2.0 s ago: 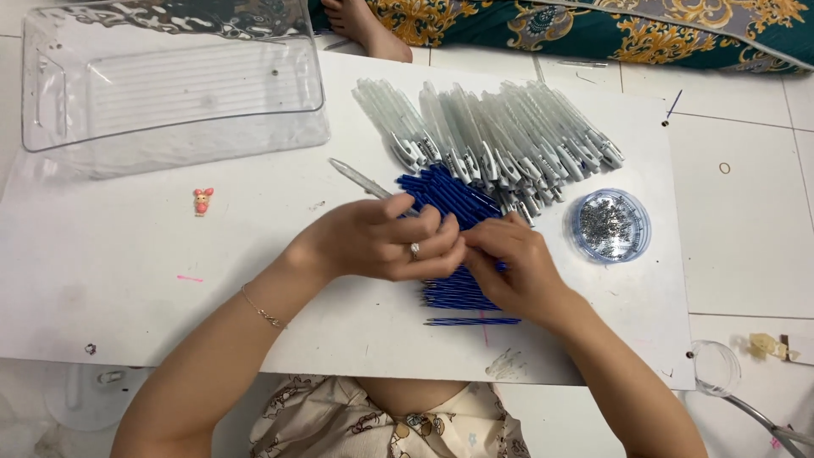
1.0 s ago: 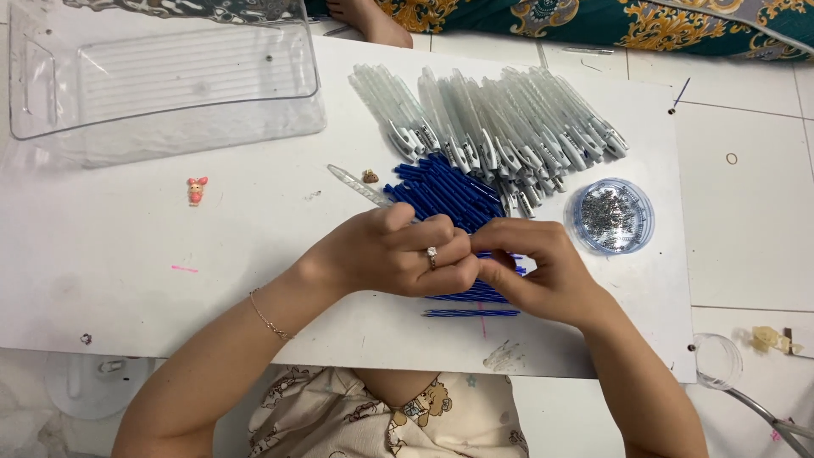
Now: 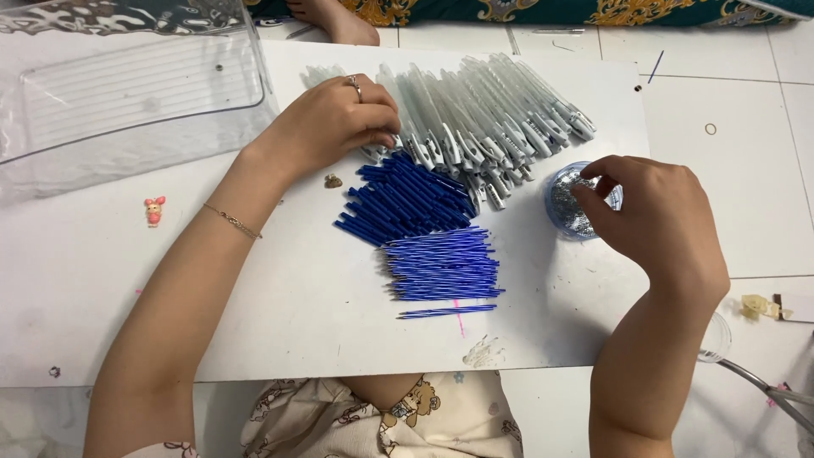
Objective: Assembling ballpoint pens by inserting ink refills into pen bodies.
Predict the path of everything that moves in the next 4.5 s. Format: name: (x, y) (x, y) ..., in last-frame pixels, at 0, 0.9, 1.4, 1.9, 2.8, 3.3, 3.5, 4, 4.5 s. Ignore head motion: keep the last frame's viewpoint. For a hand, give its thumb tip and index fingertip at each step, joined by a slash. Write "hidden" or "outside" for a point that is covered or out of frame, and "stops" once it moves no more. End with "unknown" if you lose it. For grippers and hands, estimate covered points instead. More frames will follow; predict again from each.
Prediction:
left hand: (391, 140)/(389, 130) (367, 229)/(356, 216) (367, 233)/(358, 215) (351, 139)/(376, 103) (336, 157)/(388, 115) (349, 150)/(371, 127) (349, 140)/(371, 125) (370, 130)/(381, 125) (364, 122)/(373, 124)
right hand: (587, 193)/(588, 180) (447, 319)/(425, 272) (449, 282)/(448, 242) (588, 218)/(590, 172) (605, 193)/(614, 177) (609, 192)/(615, 179) (611, 194)/(615, 181) (511, 213)/(507, 207) (456, 230)/(448, 222)

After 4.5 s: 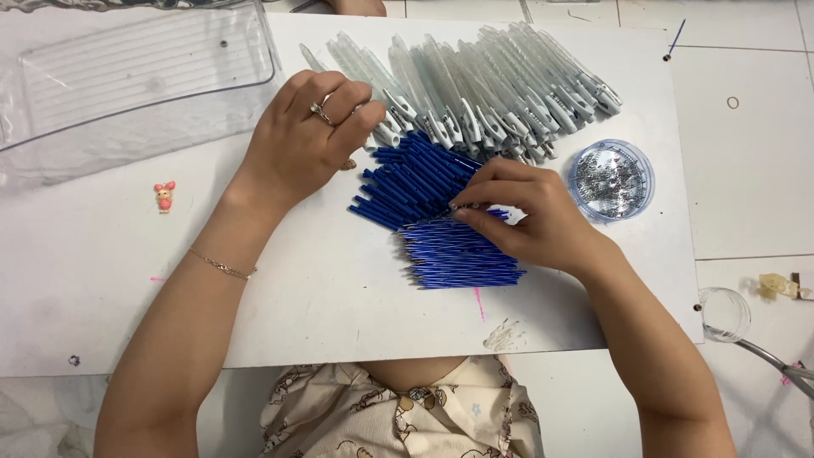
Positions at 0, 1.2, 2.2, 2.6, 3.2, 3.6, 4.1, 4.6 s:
clear pen body with white clip: hidden hidden (363, 122) (360, 111) (387, 179) (380, 191) (354, 180) (354, 182)
clear pen body with white clip: (341, 89) (325, 108) stops
thin blue ink refill: hidden hidden hidden hidden hidden hidden (458, 236) (463, 197)
left hand: (366, 104)/(375, 106) (347, 197)/(342, 151) (382, 138)/(399, 135) (386, 130)/(405, 131) (442, 195)/(444, 146) (432, 199)/(441, 182) (402, 170)/(416, 154) (410, 173)/(416, 166)
right hand: (464, 217)/(455, 208) (499, 185)/(458, 163) (475, 171)/(465, 172) (478, 175)/(465, 174) (479, 181)/(472, 182) (469, 183)/(465, 187) (449, 262)/(446, 251) (485, 200)/(480, 198)

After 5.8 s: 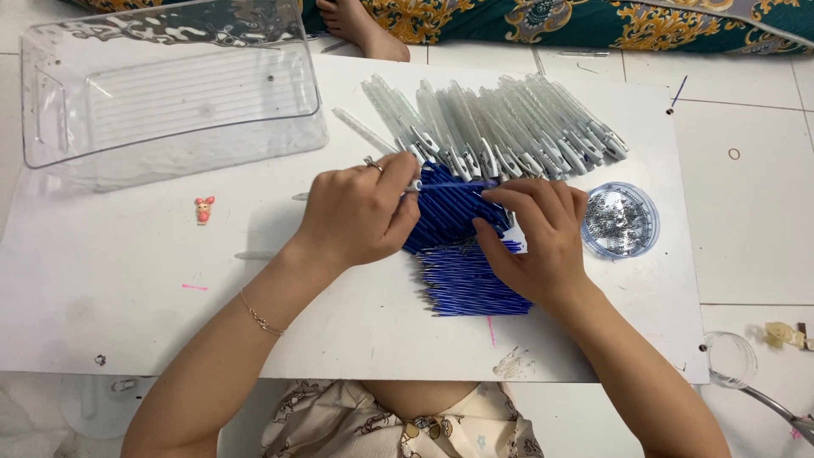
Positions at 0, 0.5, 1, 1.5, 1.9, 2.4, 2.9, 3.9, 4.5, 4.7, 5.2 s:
clear pen body with white clip: (270, 256) (270, 256) (270, 256) (270, 256) (270, 256) (306, 268) (411, 222) (442, 234) (442, 237) stops
clear pen body with white clip: (359, 191) (361, 188) (381, 196) (373, 185) (233, 137) stops
left hand: (411, 190)/(406, 178) (406, 186)/(411, 170) (431, 195)/(428, 196) (431, 190)/(443, 194) (238, 100)/(253, 88) (315, 261)/(329, 258) (438, 245)/(447, 214) (461, 234)/(467, 231) (451, 245)/(464, 242) (451, 244)/(467, 241) (446, 246)/(471, 234)
right hand: (481, 209)/(484, 185) (479, 210)/(478, 210) (505, 201)/(501, 204) (468, 228)/(470, 207) (500, 240)/(476, 235) (478, 238)/(473, 240) (490, 217)/(486, 220) (482, 241)/(477, 248) (512, 211)/(504, 217) (508, 211)/(498, 221) (505, 212)/(486, 225)

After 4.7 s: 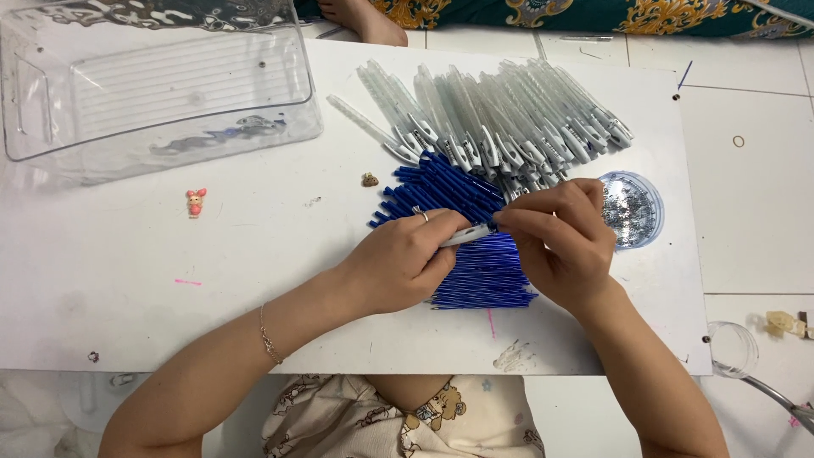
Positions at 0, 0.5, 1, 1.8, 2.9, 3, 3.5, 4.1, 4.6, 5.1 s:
clear pen body with white clip: (443, 242) (441, 239) (438, 241) (415, 215) (424, 229) (427, 234) (425, 230) (364, 177) (361, 186) (381, 193)
left hand: (448, 241)/(465, 238) (444, 244)/(469, 231) (445, 241)/(478, 232) (433, 214)/(447, 227) (446, 232)/(446, 220) (450, 238)/(447, 226) (452, 232)/(464, 211) (380, 187)/(393, 178) (378, 199)/(387, 187) (412, 202)/(417, 192)
right hand: (508, 208)/(497, 218) (505, 209)/(485, 222) (495, 215)/(482, 221) (479, 261)/(476, 251) (515, 202)/(497, 211) (510, 221)/(484, 226) (553, 214)/(544, 169) (498, 202)/(492, 201) (492, 210)/(484, 207) (465, 234)/(465, 209)

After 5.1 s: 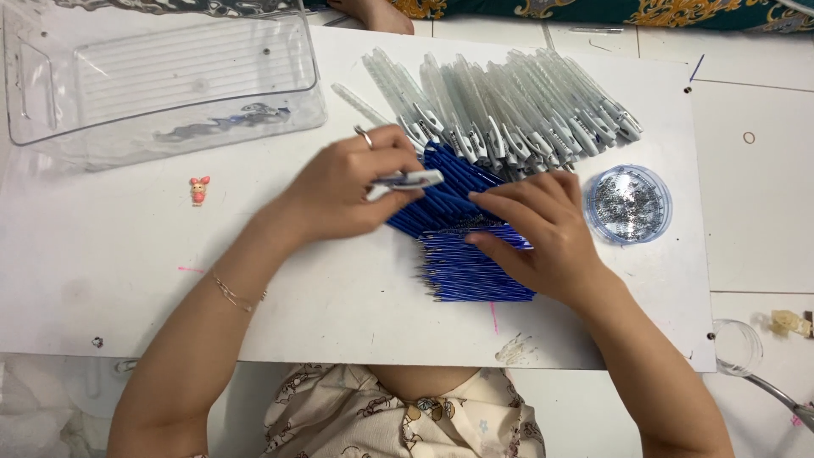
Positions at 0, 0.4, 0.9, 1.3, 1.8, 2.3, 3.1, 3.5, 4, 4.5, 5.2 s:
clear pen body with white clip: (384, 183) (405, 198) (422, 230) (304, 96) (213, 81) (206, 79) stops
clear pen body with white clip: (375, 116) (375, 116) (375, 116) (375, 116) (375, 116) (377, 131) (436, 225) (449, 216) (442, 198) (432, 176) (429, 174)
dark blue pen plunger tube: hidden (511, 200) (483, 232) (374, 82) (318, 73) (262, 63) stops
left hand: (416, 194)/(420, 184) (445, 213)/(442, 194) (461, 225)/(453, 217) (337, 79)/(324, 62) (289, 74)/(305, 62) (370, 126)/(379, 128) (469, 220)/(460, 229) (462, 208)/(459, 214) (437, 183)/(441, 183) (432, 169)/(431, 165) (431, 169)/(430, 166)
right hand: (469, 226)/(469, 201) (537, 203)/(519, 191) (476, 233)/(475, 230) (478, 223)/(475, 199) (488, 217)/(477, 211) (479, 217)/(474, 218) (492, 219)/(481, 216) (505, 210)/(505, 212) (535, 212)/(534, 209) (503, 251)/(501, 238) (481, 270)/(480, 264)

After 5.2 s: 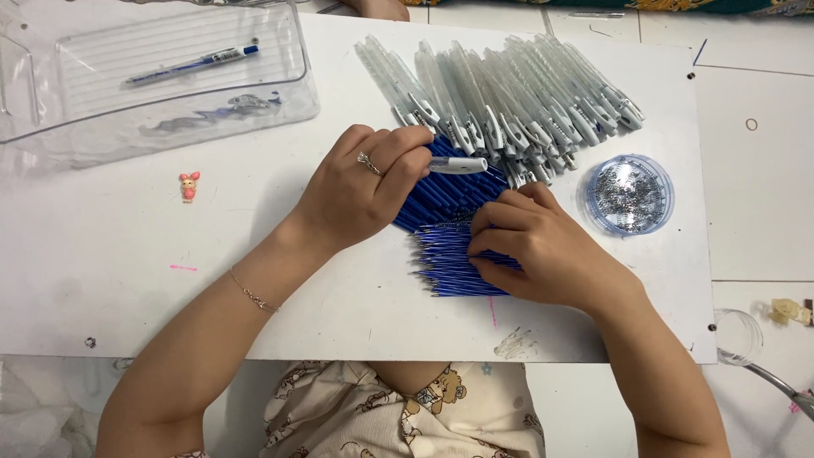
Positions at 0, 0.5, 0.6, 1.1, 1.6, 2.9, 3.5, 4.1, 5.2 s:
clear pen body with white clip: (426, 164) (427, 165) (427, 165) (428, 169) (440, 188) (411, 149) (430, 184) (218, 49) (218, 69)
thin blue ink refill: hidden hidden (469, 254) (524, 189) (496, 192) hidden hidden hidden hidden
dark blue pen plunger tube: hidden hidden hidden hidden hidden (527, 146) (492, 190) (279, 59) (262, 42)
left hand: (429, 160)/(427, 156) (427, 158)/(427, 156) (428, 159)/(429, 156) (427, 158)/(429, 157) (442, 181)/(448, 175) (410, 150)/(424, 136) (439, 181)/(450, 171) (195, 54)/outside (400, 159)/(426, 145)
right hand: (480, 262)/(479, 257) (483, 265)/(479, 253) (483, 262)/(481, 256) (551, 190)/(544, 191) (507, 193)/(506, 186) (553, 144)/(553, 149) (485, 189)/(493, 188) (494, 204)/(481, 205) (479, 211)/(482, 211)

